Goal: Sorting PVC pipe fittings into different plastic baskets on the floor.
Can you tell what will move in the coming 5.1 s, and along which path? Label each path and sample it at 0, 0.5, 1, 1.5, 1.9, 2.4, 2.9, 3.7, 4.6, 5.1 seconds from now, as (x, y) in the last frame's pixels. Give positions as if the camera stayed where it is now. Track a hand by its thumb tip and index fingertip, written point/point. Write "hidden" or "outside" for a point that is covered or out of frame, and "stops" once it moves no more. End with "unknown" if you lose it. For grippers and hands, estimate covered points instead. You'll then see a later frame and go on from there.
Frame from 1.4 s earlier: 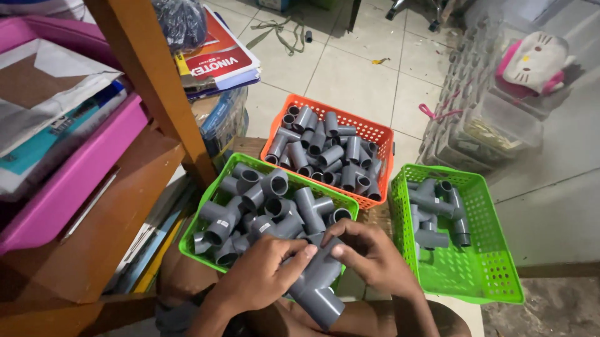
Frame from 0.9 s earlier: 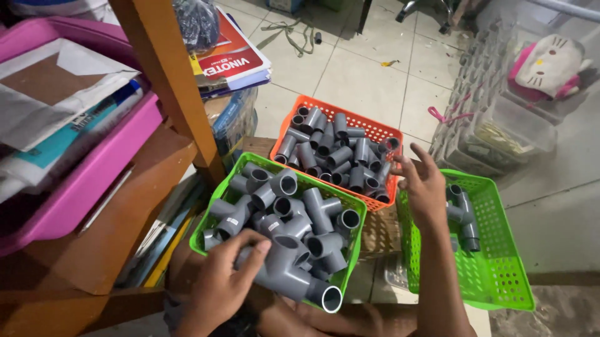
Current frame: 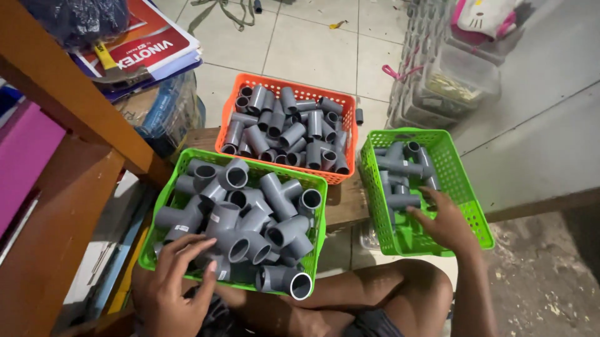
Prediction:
gray PVC tee fitting: (225, 230) (203, 226) stops
gray PVC tee fitting: (396, 201) (395, 204) (422, 187) (271, 234) (253, 243) (291, 281) (287, 274) (351, 217) (279, 249) (228, 222)
short gray PVC pipe piece: (412, 201) (414, 205) (461, 196) (322, 239) (345, 155) (337, 117) stops
short gray PVC pipe piece: hidden hidden (427, 155) (282, 190) (264, 199) (322, 235) (312, 154) hidden hidden hidden
short gray PVC pipe piece: hidden hidden (414, 218) (277, 280) (252, 291) (279, 316) (271, 317) (281, 285) (253, 143) (253, 143)
left hand: (212, 260)/(214, 241) (200, 263)/(201, 246) (192, 279)/(199, 266) (285, 258)/(281, 231) (262, 268)/(268, 244) (281, 288)/(306, 267) (274, 281)/(299, 265) (268, 261)/(302, 246) (265, 274)/(253, 224) (231, 240)/(220, 209)
right hand: (409, 210)/(421, 188) (402, 216)/(404, 192) (440, 203)/(446, 183) (316, 246)/(306, 220) (345, 164)/(350, 145) (313, 209)/(301, 223) (327, 148)/(314, 145) (383, 184)/(353, 188) (321, 251)/(317, 227) (327, 254)/(319, 231)

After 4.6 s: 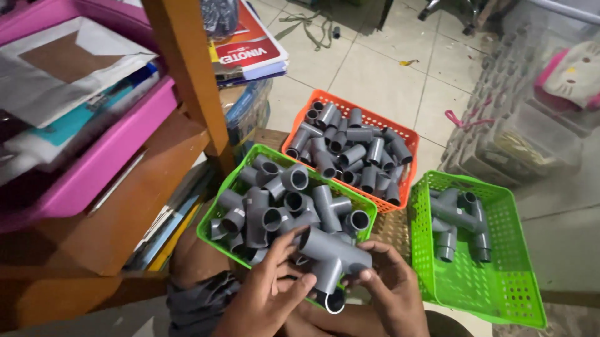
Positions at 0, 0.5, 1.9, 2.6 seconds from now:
gray PVC tee fitting: (330, 256) (300, 216) (329, 267) (332, 268)
gray PVC tee with pipe pieces: (445, 232) (445, 232) (453, 236) (483, 246)
left hand: (312, 275)/(305, 227) (291, 234)/(286, 204) (321, 285)/(322, 246) (303, 269)/(303, 243)
right hand: (361, 272)/(359, 248) (367, 276)/(362, 251) (455, 255)/(463, 241) (513, 290)/(497, 266)

